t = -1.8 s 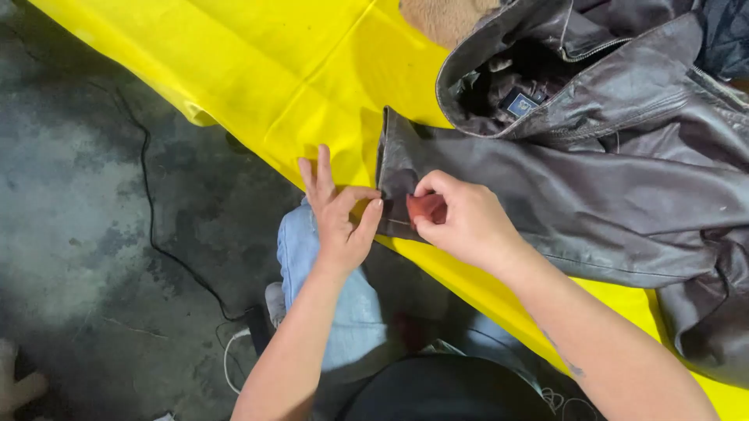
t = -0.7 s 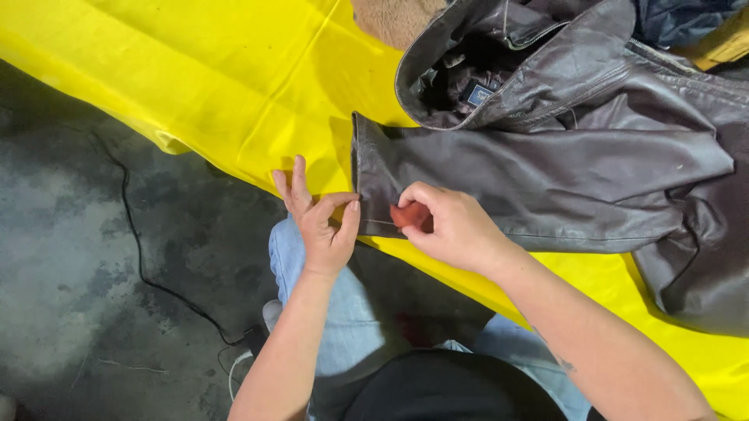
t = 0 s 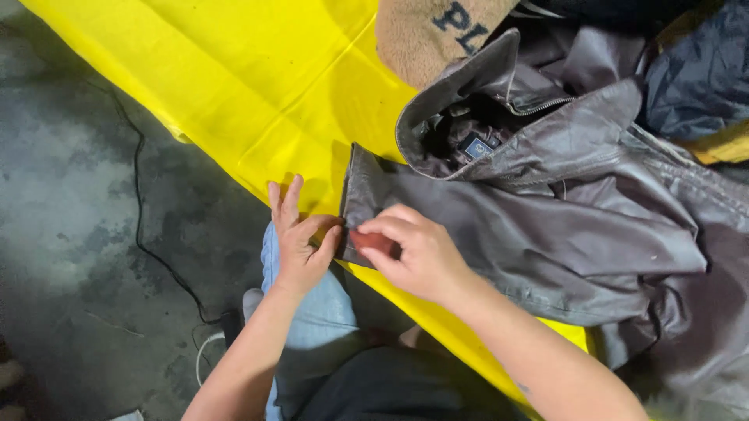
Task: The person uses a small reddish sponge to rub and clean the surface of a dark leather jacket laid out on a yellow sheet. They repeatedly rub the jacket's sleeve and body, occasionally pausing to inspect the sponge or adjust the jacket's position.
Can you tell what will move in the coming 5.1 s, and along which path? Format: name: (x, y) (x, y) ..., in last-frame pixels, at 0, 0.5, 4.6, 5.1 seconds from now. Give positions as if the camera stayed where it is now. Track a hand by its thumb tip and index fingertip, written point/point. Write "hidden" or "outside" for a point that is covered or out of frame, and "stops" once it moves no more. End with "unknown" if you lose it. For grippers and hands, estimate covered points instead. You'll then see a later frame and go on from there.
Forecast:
small reddish sponge: (371, 242) (381, 256) hidden hidden
left hand: (334, 221)/(343, 221) (337, 223)/(342, 222) (387, 260)/(385, 223) (395, 248)/(395, 203)
right hand: (365, 248)/(360, 232) (380, 260)/(369, 253) unknown

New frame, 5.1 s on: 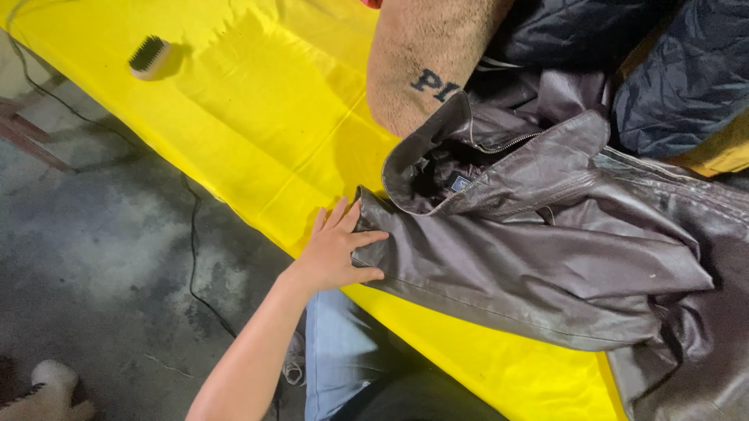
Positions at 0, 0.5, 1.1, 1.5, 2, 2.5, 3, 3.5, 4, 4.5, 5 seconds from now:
small reddish sponge: hidden (733, 339) (371, 259) (359, 256) (363, 257) (378, 267) (384, 281) (375, 285) (367, 287) (367, 289) hidden
left hand: (386, 277)/(387, 236) (358, 282)/(364, 272) (366, 289)/(360, 258) (364, 288)/(360, 256) (363, 288)/(359, 253) (362, 288)/(360, 251) (364, 288)/(362, 251) (360, 287)/(362, 251) (357, 288)/(361, 250) stops

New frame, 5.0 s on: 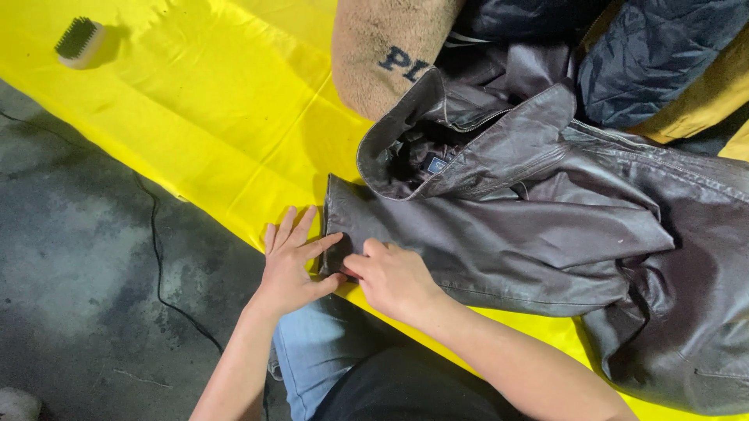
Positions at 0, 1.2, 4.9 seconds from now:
left hand: (339, 277)/(341, 238) (325, 243)/(315, 230) (338, 248)/(334, 234)
right hand: (361, 272)/(352, 271) (626, 330)/(654, 297) unknown

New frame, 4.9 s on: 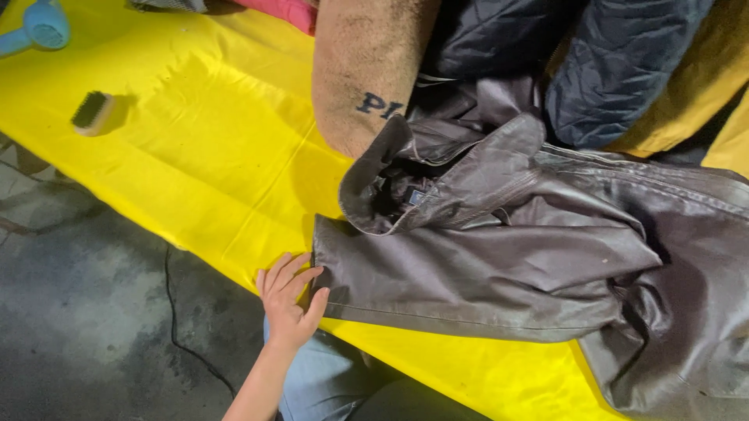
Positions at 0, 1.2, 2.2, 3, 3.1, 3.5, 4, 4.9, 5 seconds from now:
small reddish sponge: hidden (470, 306) (326, 288) (341, 305) (337, 300) (339, 312) (326, 317) (357, 323) (340, 319)
left hand: (324, 286)/(322, 272) (321, 291)/(321, 275) (326, 319)/(321, 276) stops

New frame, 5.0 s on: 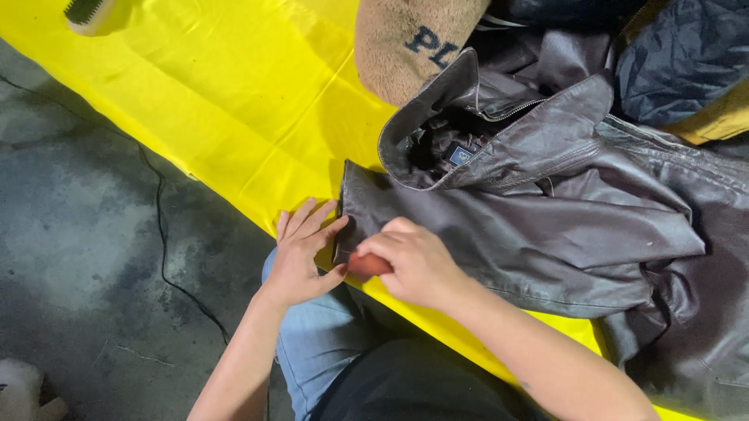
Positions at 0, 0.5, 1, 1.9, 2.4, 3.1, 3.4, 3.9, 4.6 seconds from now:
small reddish sponge: (370, 264) (589, 237) (640, 213) (625, 280) (592, 289) (516, 313) (510, 316) (516, 310) outside
left hand: (347, 267)/(349, 224) (353, 262)/(352, 222) (397, 265)/(384, 221) (387, 270)/(372, 234) (400, 275)/(387, 248) (495, 318)/(495, 308) (493, 317)/(501, 309) (498, 308)/(507, 305) (485, 338)/(488, 328)
right hand: (375, 267)/(362, 262) (575, 246)/(593, 232) (633, 220)/(656, 209) (600, 289)/(648, 264) (560, 290)/(597, 293) (500, 337)/(521, 320) (500, 319)/(500, 310) (493, 316)/(501, 298) outside

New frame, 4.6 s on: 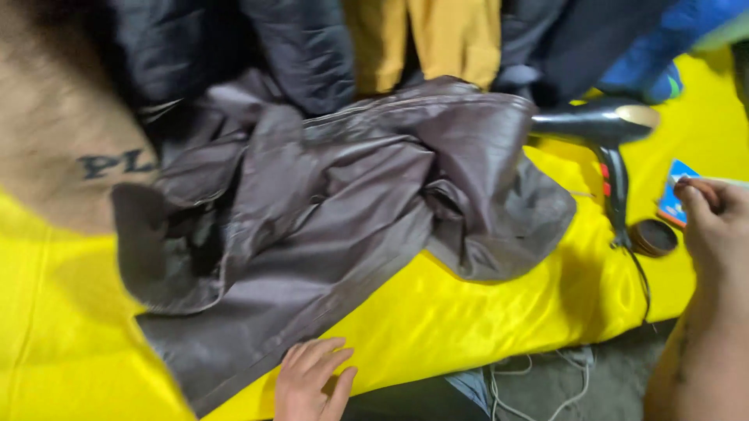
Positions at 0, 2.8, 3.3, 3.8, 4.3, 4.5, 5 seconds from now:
small reddish sponge: (695, 192) (478, 218) (337, 280) (330, 292) stops
left hand: (350, 367)/(350, 354) (360, 372)/(357, 353) (361, 379)/(356, 364) (362, 379)/(358, 363) (364, 368)/(358, 353) (361, 365)/(356, 352) (293, 343)/(296, 329)
right hand: (677, 192)/(673, 194) (505, 225)/(469, 203) (345, 289)/(321, 275) (335, 292)/(316, 293) (332, 282)/(314, 286) stops

